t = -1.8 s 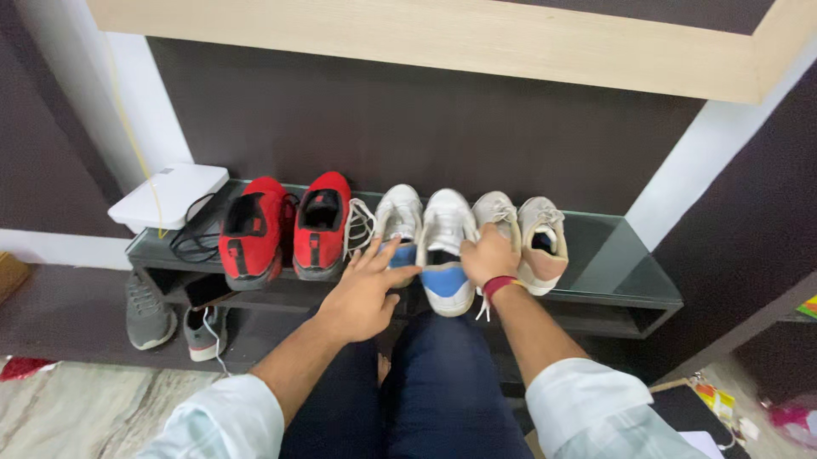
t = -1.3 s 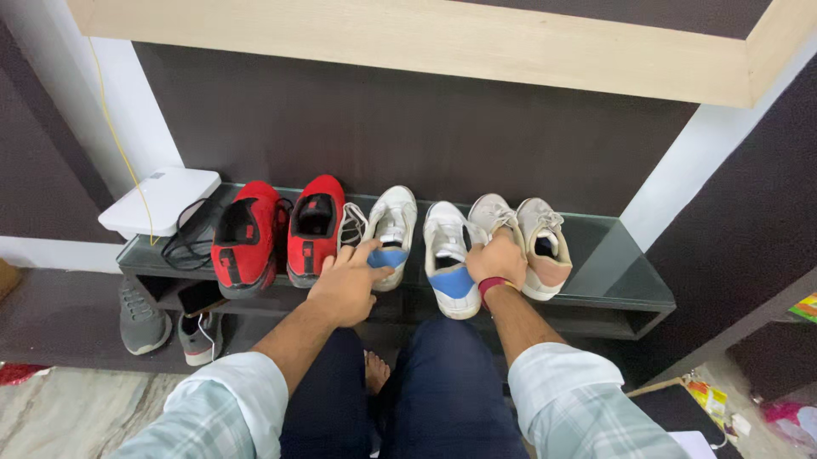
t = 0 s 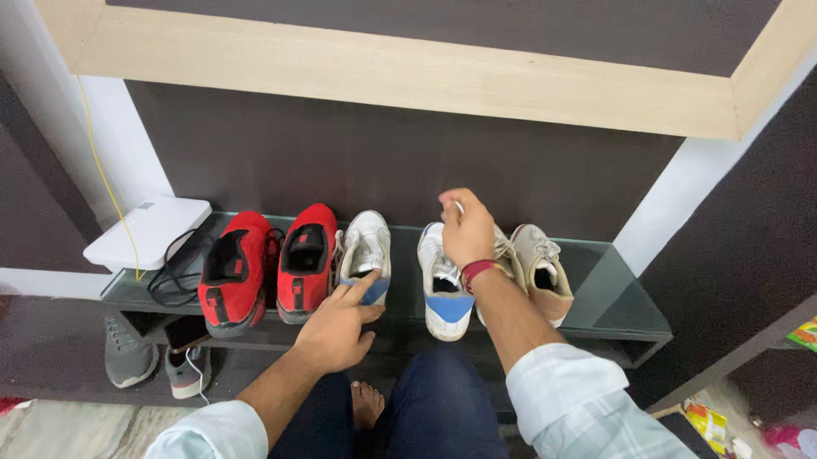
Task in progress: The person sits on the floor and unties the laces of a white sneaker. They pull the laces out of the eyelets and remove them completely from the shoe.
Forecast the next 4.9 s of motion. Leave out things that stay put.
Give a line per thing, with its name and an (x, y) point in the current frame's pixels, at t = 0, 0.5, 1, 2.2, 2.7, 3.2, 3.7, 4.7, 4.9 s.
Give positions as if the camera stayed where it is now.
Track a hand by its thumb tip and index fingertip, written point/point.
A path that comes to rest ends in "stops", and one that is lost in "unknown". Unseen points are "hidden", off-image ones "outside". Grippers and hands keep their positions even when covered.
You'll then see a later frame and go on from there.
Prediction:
beige sneaker with tan heel: (503, 255) (503, 255) (503, 255) (492, 264) (487, 220) (374, 408) (353, 449) outside outside
white shoelace: (457, 209) (418, 274) (407, 279) stops
off-white shoelace: (497, 247) (497, 247) (497, 247) (497, 247) (499, 187) (350, 356) (347, 403) (345, 425) (345, 417)
left hand: (366, 340)/(383, 312) (365, 348)/(385, 312) (364, 351)/(384, 313) (407, 357)/(421, 324) (398, 336)/(409, 324) (303, 377)/(310, 354) (327, 432)/(332, 401) (320, 434)/(324, 423) (308, 412)/(312, 410)
right hand: (449, 204)/(444, 200) (404, 240)/(403, 244) (386, 229)/(394, 239) (492, 303)/(490, 292) (506, 278)/(511, 256) (466, 435)/(450, 421) (422, 422)/(422, 409) (356, 415)/(355, 412) (356, 413)/(349, 409)

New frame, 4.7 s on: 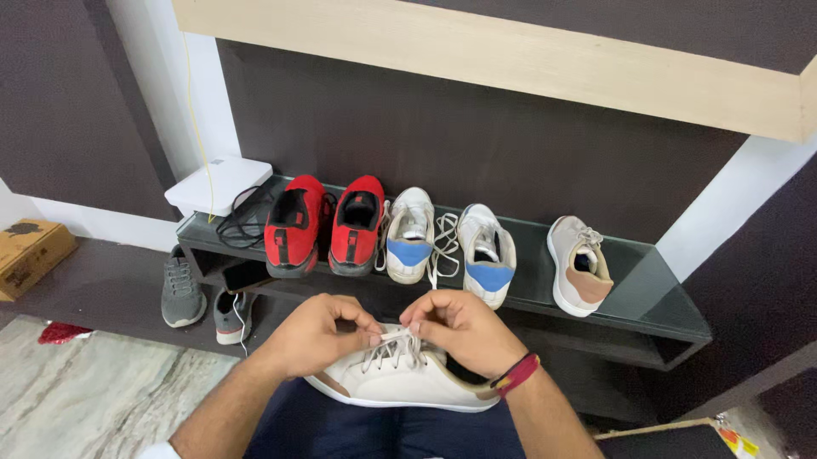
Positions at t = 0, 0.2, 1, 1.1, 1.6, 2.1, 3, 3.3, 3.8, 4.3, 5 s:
off-white shoelace: (393, 346) (394, 340) (402, 337) (406, 336) (401, 339) (400, 335) (416, 321) (418, 318) (430, 321) (433, 312) (418, 307)
left hand: (376, 342)/(379, 337) (368, 324)/(370, 325) (370, 317)/(381, 287) (361, 316)/(382, 280) (388, 323)/(390, 320) (383, 299)/(378, 278) (412, 331)/(410, 325) (411, 326)/(408, 327) (429, 330)/(427, 309) (425, 319)/(426, 331) (425, 334)/(425, 297)
right hand: (411, 328)/(409, 326) (411, 326)/(404, 324) (415, 316)/(402, 314) (423, 306)/(411, 309) (416, 328)/(411, 326) (414, 322)/(391, 319) (428, 300)/(424, 292) (444, 289)/(443, 283) (438, 297)/(434, 286) (468, 268)/(468, 266) (461, 280)/(462, 276)

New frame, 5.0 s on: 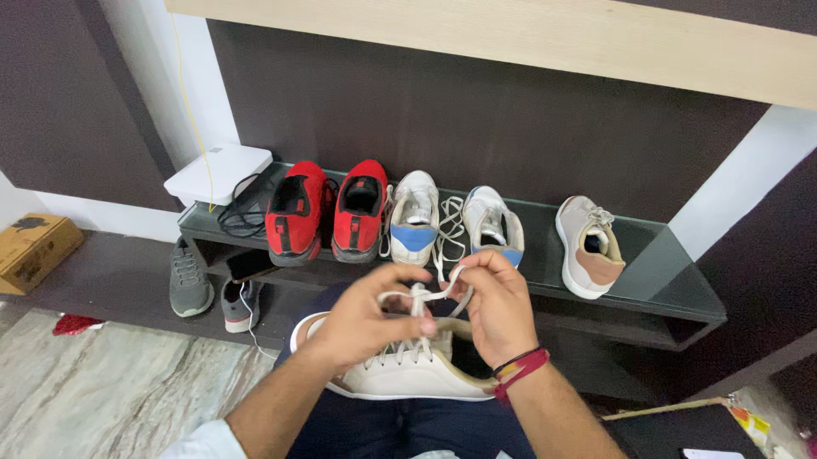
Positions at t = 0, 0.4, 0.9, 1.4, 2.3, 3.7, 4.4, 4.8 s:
off-white shoelace: (420, 300) (404, 297) (391, 304) (389, 302) (384, 286) (418, 298) (405, 295) (411, 309)
left hand: (427, 327)/(426, 290) (392, 287)/(385, 272) (399, 301)/(394, 261) (400, 299)/(395, 262) (342, 225)/(332, 196) (425, 296)/(425, 305) (408, 302)/(384, 303) (400, 305)/(410, 302)
right hand: (464, 270)/(464, 266) (464, 279)/(468, 260) (519, 245)/(522, 238) (481, 249)/(479, 249) (536, 236)/(523, 243) (467, 247)/(475, 219) (411, 309)/(430, 234) (444, 289)/(453, 232)

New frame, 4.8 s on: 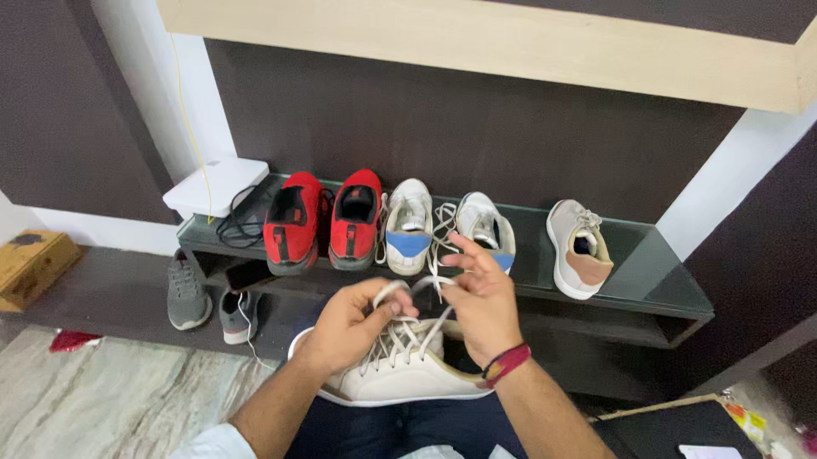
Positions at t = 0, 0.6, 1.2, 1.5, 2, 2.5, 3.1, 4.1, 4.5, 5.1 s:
off-white shoelace: (411, 310) (389, 322) (405, 333) (413, 333) (408, 331) (417, 318) (413, 314) (401, 318) (418, 315) (405, 305)
left hand: (400, 307)/(410, 303) (392, 303)/(402, 270) (398, 303)/(386, 308) (397, 343)/(418, 333) (394, 329)/(398, 320) (409, 342)/(405, 331) (418, 341)/(415, 328) (406, 323)/(404, 313) (414, 341)/(413, 323) (400, 314)/(402, 300)
right hand: (442, 290)/(450, 236) (442, 313)/(432, 307) (430, 325)/(413, 315) (442, 322)/(430, 319) (425, 322)/(425, 319) (421, 301)/(418, 303) (417, 307)/(405, 299) (415, 322)/(418, 316) (424, 294)/(422, 292) (415, 323)/(410, 318)

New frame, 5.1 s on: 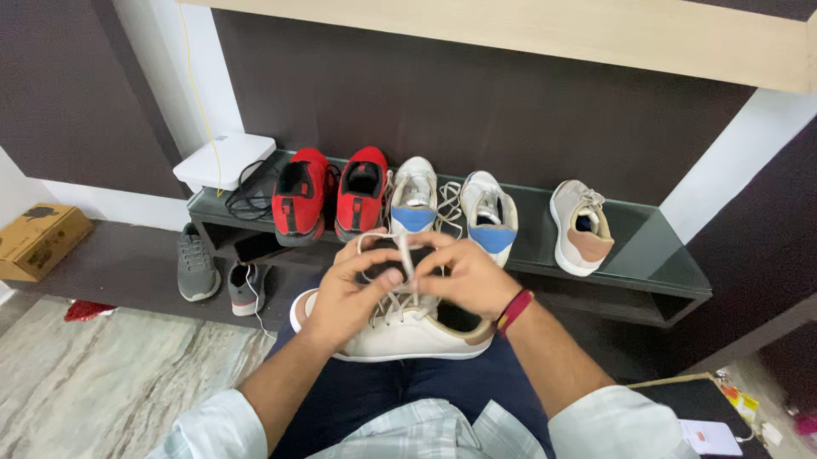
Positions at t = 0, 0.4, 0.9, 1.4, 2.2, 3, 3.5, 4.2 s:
off-white shoelace: (405, 272) (407, 274) (412, 274) (406, 280) (398, 294) (391, 304) (402, 300) (392, 309)
left hand: (400, 281)/(402, 267) (406, 296)/(407, 282) (415, 316)/(413, 298) (417, 338)/(412, 313) (372, 267)/(377, 235) (388, 278)/(385, 265) (405, 320)/(404, 307) (399, 304)/(403, 292)
right hand: (415, 289)/(410, 284) (412, 287)/(417, 281) (419, 283)/(422, 284) (420, 284)/(424, 280) (426, 270)/(420, 252) (411, 308)/(400, 302) (419, 309)/(407, 291) (415, 303)/(413, 278)

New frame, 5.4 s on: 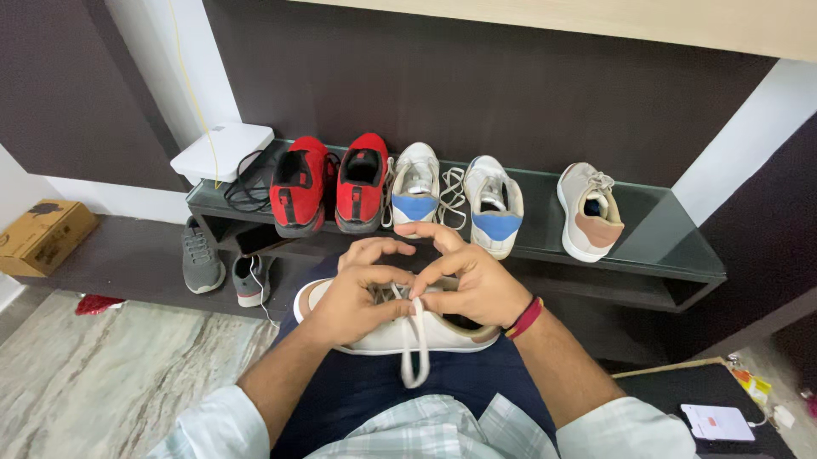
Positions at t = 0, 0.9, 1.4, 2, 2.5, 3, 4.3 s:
off-white shoelace: (415, 325) (414, 325) (398, 318) (417, 312) (405, 310) stops
left hand: (409, 315)/(413, 287) (405, 310)/(413, 292) (401, 299)/(400, 278) (401, 290)/(398, 268) (381, 278)/(389, 272) (383, 299)/(386, 292) (388, 277)/(390, 269)
right hand: (422, 308)/(413, 298) (413, 309)/(408, 299) (413, 301)/(412, 292) (429, 274)/(426, 268) (412, 290)/(408, 279) (418, 293)/(407, 284) (403, 292)/(387, 284)

